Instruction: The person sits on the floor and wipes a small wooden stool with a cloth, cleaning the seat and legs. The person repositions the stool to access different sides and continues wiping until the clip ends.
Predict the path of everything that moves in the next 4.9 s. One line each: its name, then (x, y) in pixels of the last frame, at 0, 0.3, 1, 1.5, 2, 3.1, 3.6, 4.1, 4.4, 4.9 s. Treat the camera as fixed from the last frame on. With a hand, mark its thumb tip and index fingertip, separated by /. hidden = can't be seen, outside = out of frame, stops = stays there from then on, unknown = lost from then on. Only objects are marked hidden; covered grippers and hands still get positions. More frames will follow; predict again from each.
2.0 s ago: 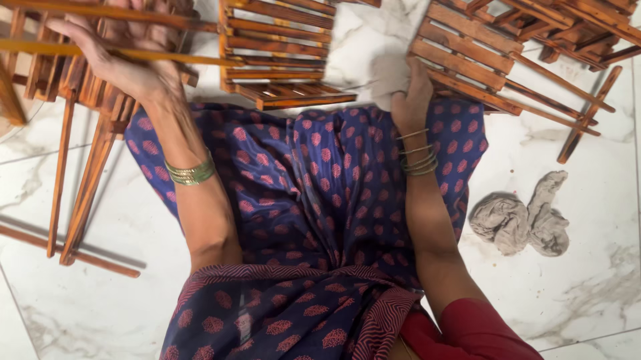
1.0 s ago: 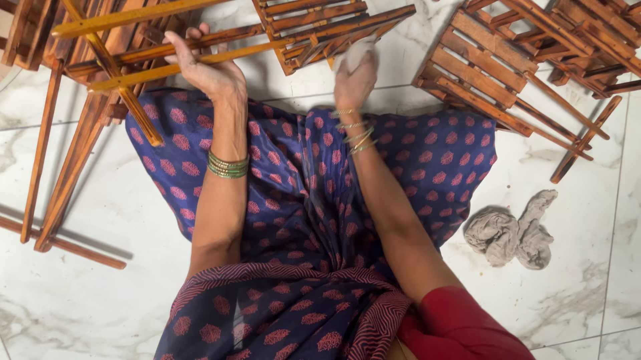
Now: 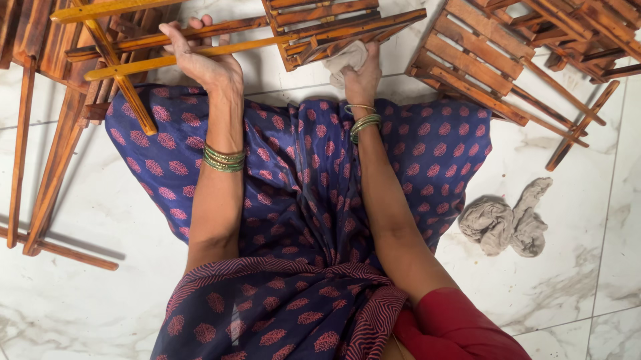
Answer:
wooden cart-like frame with yellow poles: (272, 27) (276, 26) (274, 31) (306, 18) (554, 60) stops
wooden cart-like frame with brown poles: (65, 85) (65, 85) (65, 85) (65, 85) (65, 85) (65, 85) (77, 90) (70, 82) (114, 19) (122, 39)
grey wiping cloth: (346, 62) (342, 69) (327, 63) (427, 71) outside (566, 141) (582, 160) (545, 162) (499, 174) (446, 151)
left hand: (162, 32)/(176, 27) (162, 28)/(179, 23) (154, 34)/(176, 28) (142, 5)/(160, 8) (450, 64)/(443, 30) (107, 109)/(77, 89) (125, 69)/(104, 67) (115, 46)/(89, 53) (173, 12)/(133, 13) (190, 43)/(157, 37)
right hand: (345, 62)/(362, 40) (338, 78)/(353, 56) (340, 85)/(321, 49) (421, 77)/(431, 46) outside (587, 129)/(576, 151) (584, 158)/(582, 156) (545, 154)/(554, 149) (501, 165)/(511, 152) (447, 139)/(451, 125)

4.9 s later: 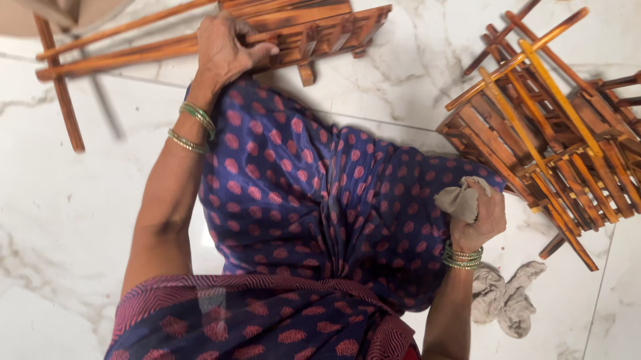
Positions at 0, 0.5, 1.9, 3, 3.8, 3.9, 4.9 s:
wooden cart-like frame with brown poles: (228, 30) (288, 31) hidden (375, 38) (379, 36) (372, 37) (372, 38)
grey wiping cloth: (462, 200) (458, 196) (457, 123) (336, 63) (357, 9) (317, 21) (313, 32)
left hand: (274, 51)/(249, 40) (343, 15)/(316, 21) unknown
right hand: (465, 190)/(472, 179) (459, 182)/(467, 178) (457, 133)/(473, 114) (355, 53)/(355, 36) (354, 4)/outside (304, 18)/outside (342, 37)/(331, 9)

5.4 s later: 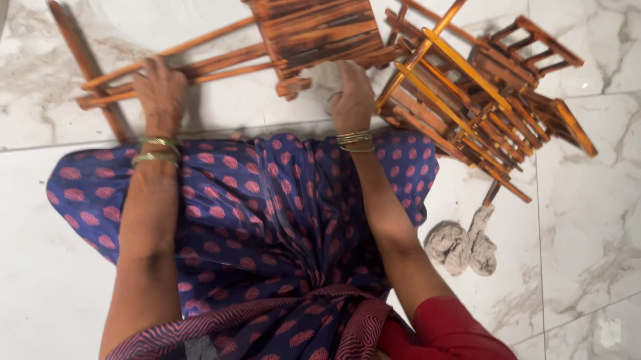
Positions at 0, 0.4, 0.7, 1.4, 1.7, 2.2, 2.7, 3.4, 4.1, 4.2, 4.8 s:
wooden cart-like frame with brown poles: (270, 45) (240, 70) stops
grey wiping cloth: (327, 80) (297, 116) (325, 14) (308, 30) (294, 27) (343, 47) (274, 92) outside outside outside outside
left hand: (175, 82)/(173, 78) (166, 103)/(140, 73) (221, 112)/(179, 43) (218, 116)/(188, 53) (219, 117)/(189, 55) (220, 116)/(190, 54) (218, 115)/(187, 52) (220, 115)/(194, 54) stops
right hand: (344, 88)/(341, 60) (317, 110)/(305, 91) (356, 10)/outside (306, 18)/(308, 12) (292, 35)/(289, 17) (340, 53)/(343, 44) (273, 97)/(273, 90) outside outside outside outside

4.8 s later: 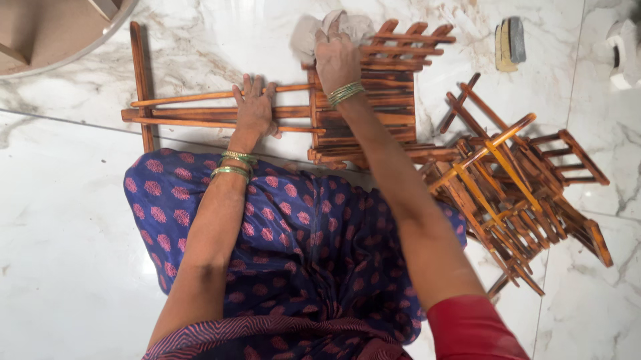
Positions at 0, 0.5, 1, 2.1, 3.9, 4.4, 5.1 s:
wooden cart-like frame with brown poles: (314, 110) (315, 110) (317, 110) (312, 111) (314, 111) (312, 111) (316, 96)
grey wiping cloth: (325, 36) (362, 12) (278, 61) (376, 53) (349, 94) (339, 108) (389, 177)
left hand: (278, 138)/(273, 82) (277, 140)/(273, 81) (266, 93)/(256, 76) (275, 135)/(263, 80) (275, 135)/(264, 84) (272, 136)/(263, 85) (279, 99)/(270, 77)
right hand: (320, 48)/(321, 40) outside/(393, 3) (300, 68)/(292, 48) (349, 38)/(363, 42) (378, 86)/(382, 78) (321, 129)/(321, 114) (394, 189)/(399, 184)

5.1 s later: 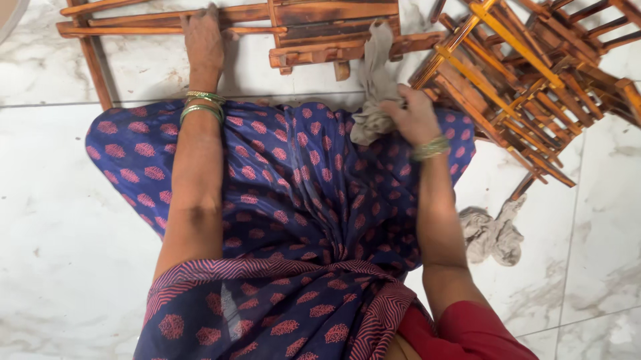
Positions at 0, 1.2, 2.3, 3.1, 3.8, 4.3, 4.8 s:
wooden cart-like frame with brown poles: (276, 14) (278, 16) (285, 28) (282, 32) (277, 23) (281, 26) (278, 16)
grey wiping cloth: (376, 90) (339, 77) (338, 118) (312, 84) (306, 81) (352, 60) (371, 83)
left hand: (239, 30)/(220, 5) (240, 29)/(228, 34) (336, 125)/(337, 118) (297, 78)/(278, 51) (302, 67)/(292, 43) (299, 68)/(289, 43) (281, 57)/(271, 35)
right hand: (384, 102)/(389, 95) (329, 79)/(338, 84) (341, 138)/(348, 113) (313, 79)/(316, 69) (314, 83)/(315, 51) (342, 60)/(359, 55) (362, 83)/(371, 73)

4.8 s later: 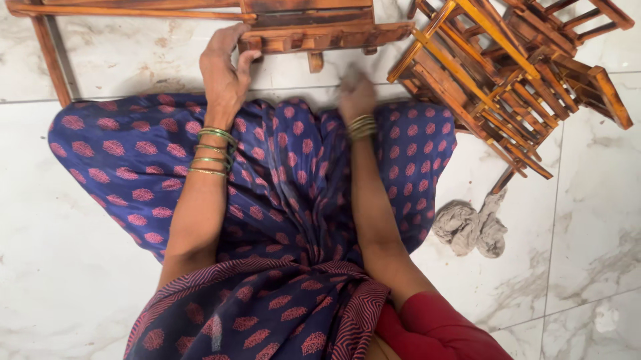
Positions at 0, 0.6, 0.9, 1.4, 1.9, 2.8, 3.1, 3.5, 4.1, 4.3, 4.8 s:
wooden cart-like frame with brown poles: (248, 5) outside outside outside (222, 5) (212, 9) (212, 7) (214, 9) stops
grey wiping cloth: (352, 78) (338, 62) (333, 61) (393, 27) (353, 64) outside (375, 6) outside outside outside outside
left hand: (256, 50)/(244, 26) (262, 52)/(243, 29) (262, 52)/(242, 27) (260, 56)/(239, 32) (238, 74)/(218, 52) (240, 92)/(242, 76) (238, 91)/(241, 75) (236, 90)/(240, 75) (238, 88)/(241, 74) (239, 90)/(242, 76) (240, 94)/(243, 78)
right hand: (342, 78)/(352, 68) (345, 60)/(356, 47) (333, 57)/(347, 47) (388, 37)/(401, 17) (359, 65)/(364, 51) (262, 5)/outside (381, 9)/outside outside outside outside outside

